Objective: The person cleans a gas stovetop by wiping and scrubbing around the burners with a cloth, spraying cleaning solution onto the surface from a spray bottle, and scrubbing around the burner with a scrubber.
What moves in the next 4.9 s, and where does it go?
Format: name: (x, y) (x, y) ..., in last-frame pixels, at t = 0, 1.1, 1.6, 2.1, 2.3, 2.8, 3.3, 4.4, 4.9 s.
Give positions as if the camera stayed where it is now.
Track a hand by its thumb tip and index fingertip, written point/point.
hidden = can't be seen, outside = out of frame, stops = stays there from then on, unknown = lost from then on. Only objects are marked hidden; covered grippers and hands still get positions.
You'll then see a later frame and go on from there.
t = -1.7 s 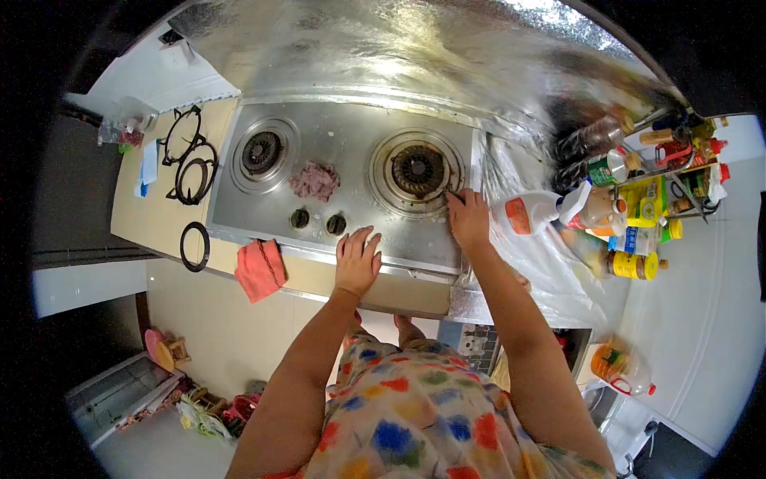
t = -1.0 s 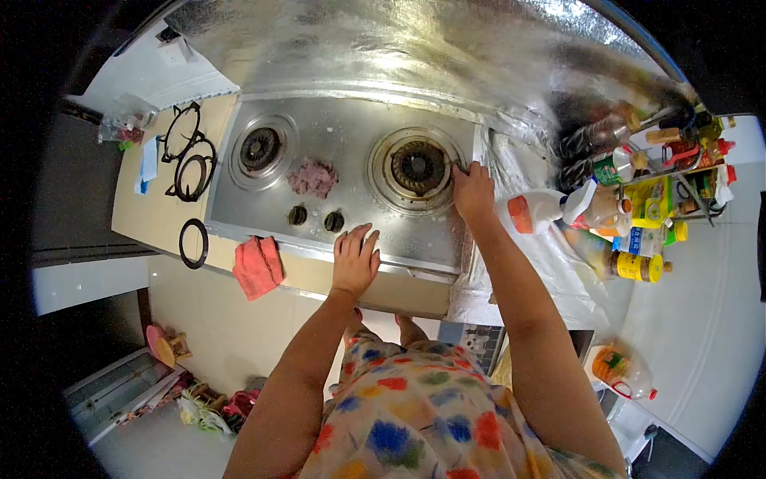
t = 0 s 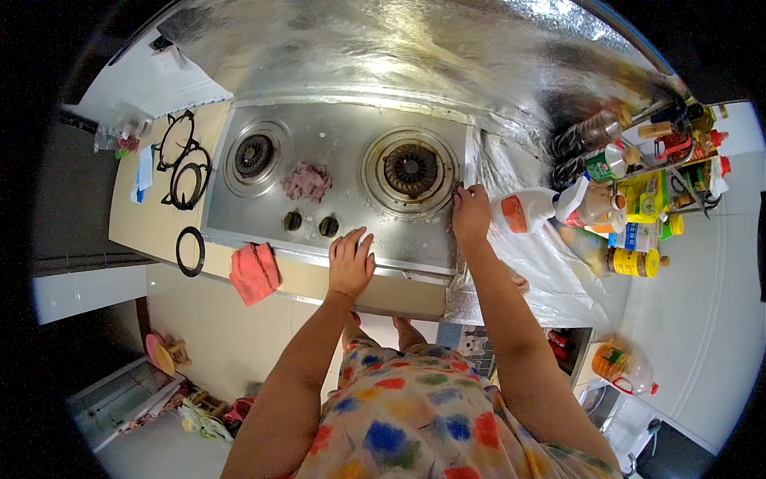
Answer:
steel wool scrubber: (460, 188) (461, 168) (461, 165) (463, 175) (459, 196) (460, 194) (466, 195) (456, 164) (454, 162)
right hand: (458, 196)/(461, 188) (462, 173)/(460, 166) (463, 170)/(460, 165) (465, 180)/(460, 175) (459, 203)/(455, 196) (460, 201)/(457, 195) (466, 186)/(469, 180) (461, 165)/(464, 167) (463, 160)/(464, 162)

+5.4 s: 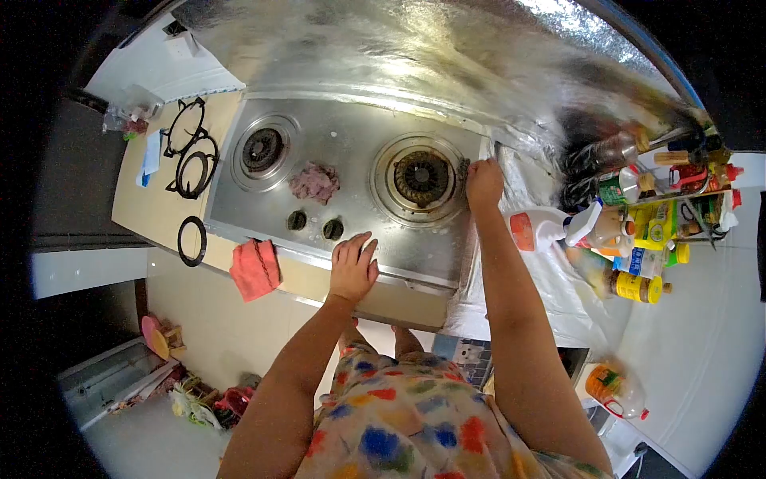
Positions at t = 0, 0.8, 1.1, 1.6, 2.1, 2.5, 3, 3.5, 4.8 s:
steel wool scrubber: (464, 169) (470, 157) (471, 141) (477, 140) (462, 152) (463, 194) (465, 185) (468, 175) (463, 163)
right hand: (471, 167)/(474, 168) (469, 170)/(469, 158) (468, 159)/(468, 147) (470, 157)/(469, 144) (463, 167)/(461, 153) (465, 209)/(459, 194) (470, 196)/(468, 184) (469, 179)/(468, 173) (471, 164)/(468, 162)

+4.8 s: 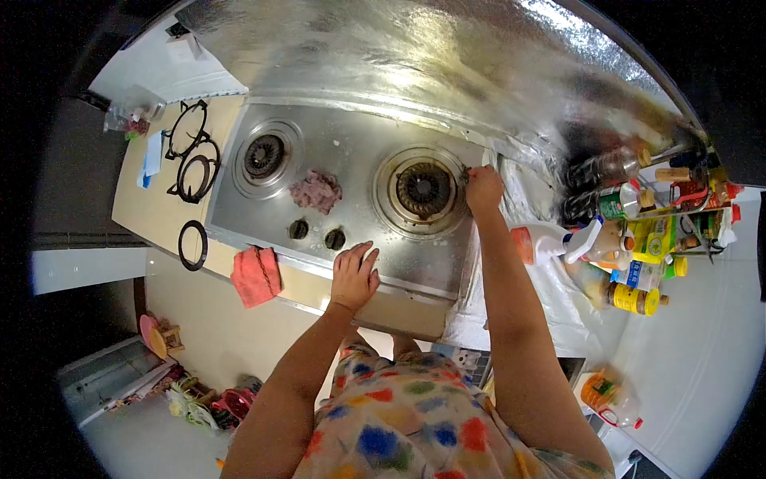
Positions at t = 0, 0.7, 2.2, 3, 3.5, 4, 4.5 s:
steel wool scrubber: (466, 175) (443, 147) (399, 146) (377, 161) (399, 141) (375, 153) (379, 160)
left hand: (373, 273)/(376, 251) (372, 272)/(375, 249) (370, 257)/(365, 240) stops
right hand: (473, 176)/(470, 174) (452, 149)/(447, 148) (406, 144)/(402, 145) (384, 160)/(383, 159) (405, 140)/(406, 140) (381, 153)/(378, 153) (383, 163)/(379, 164)

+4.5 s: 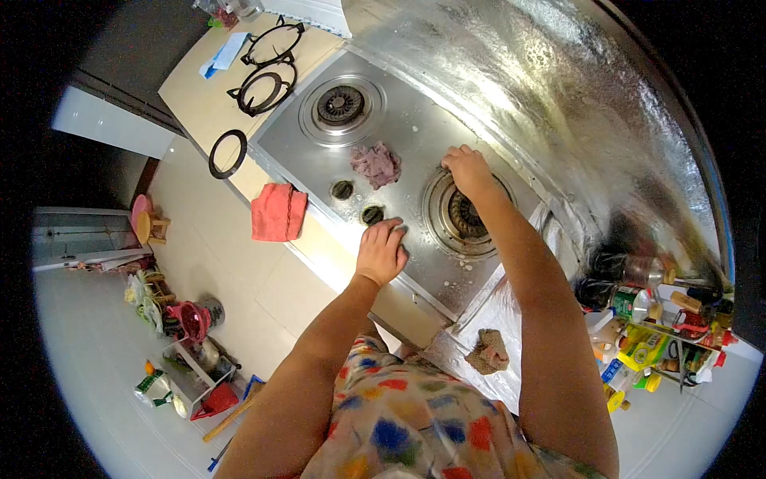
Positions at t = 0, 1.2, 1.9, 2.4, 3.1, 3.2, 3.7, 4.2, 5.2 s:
steel wool scrubber: (448, 164) (465, 156) (498, 169) (497, 168) (511, 183) (503, 177) (478, 158) (482, 155) (477, 151)
right hand: (450, 169)/(446, 168) (465, 160)/(463, 159) (504, 178)/(501, 170) (500, 171)/(499, 171) (513, 184)/(514, 184) (508, 176)/(508, 176) (480, 156)/(482, 155) (486, 150)/(488, 151) (479, 149)/(480, 148)

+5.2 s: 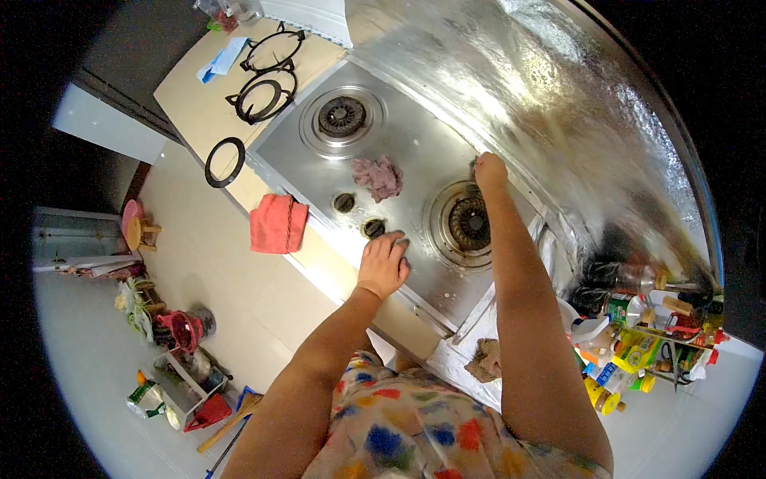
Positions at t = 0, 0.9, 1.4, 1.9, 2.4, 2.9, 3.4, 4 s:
steel wool scrubber: (475, 165) (430, 191) (432, 188) (439, 171) (424, 201) (423, 197) (421, 206) (423, 242)
right hand: (478, 162)/(478, 162) (430, 191)/(434, 190) (432, 186)/(435, 184) (440, 172)/(435, 167) (430, 199)/(426, 200) (423, 196)/(424, 194) (426, 205)/(424, 205) (428, 246)/(427, 243)

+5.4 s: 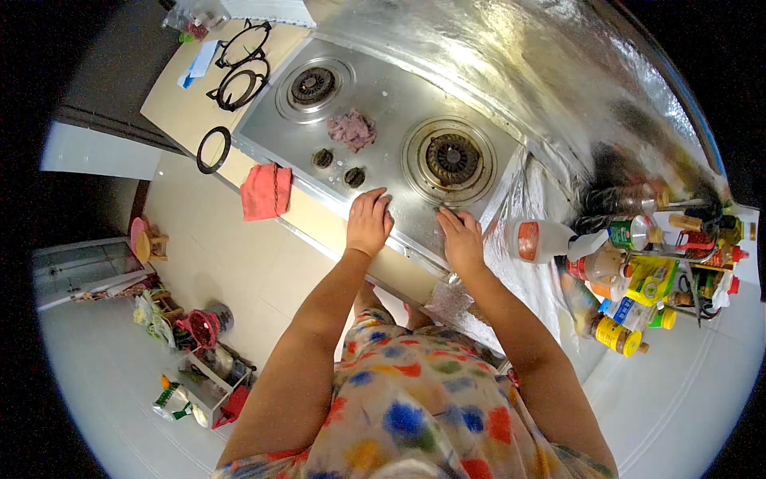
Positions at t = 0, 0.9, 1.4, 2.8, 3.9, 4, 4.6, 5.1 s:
steel wool scrubber: (445, 212) (477, 211) (473, 211) (491, 194) (456, 214) (472, 212) (473, 207) (463, 213)
right hand: (448, 233)/(439, 215) (471, 229)/(472, 211) (469, 227)/(467, 211) (485, 208)/(493, 190) (459, 231)/(457, 212) (471, 230)/(473, 211) (475, 227)/(473, 206) (466, 230)/(461, 209)

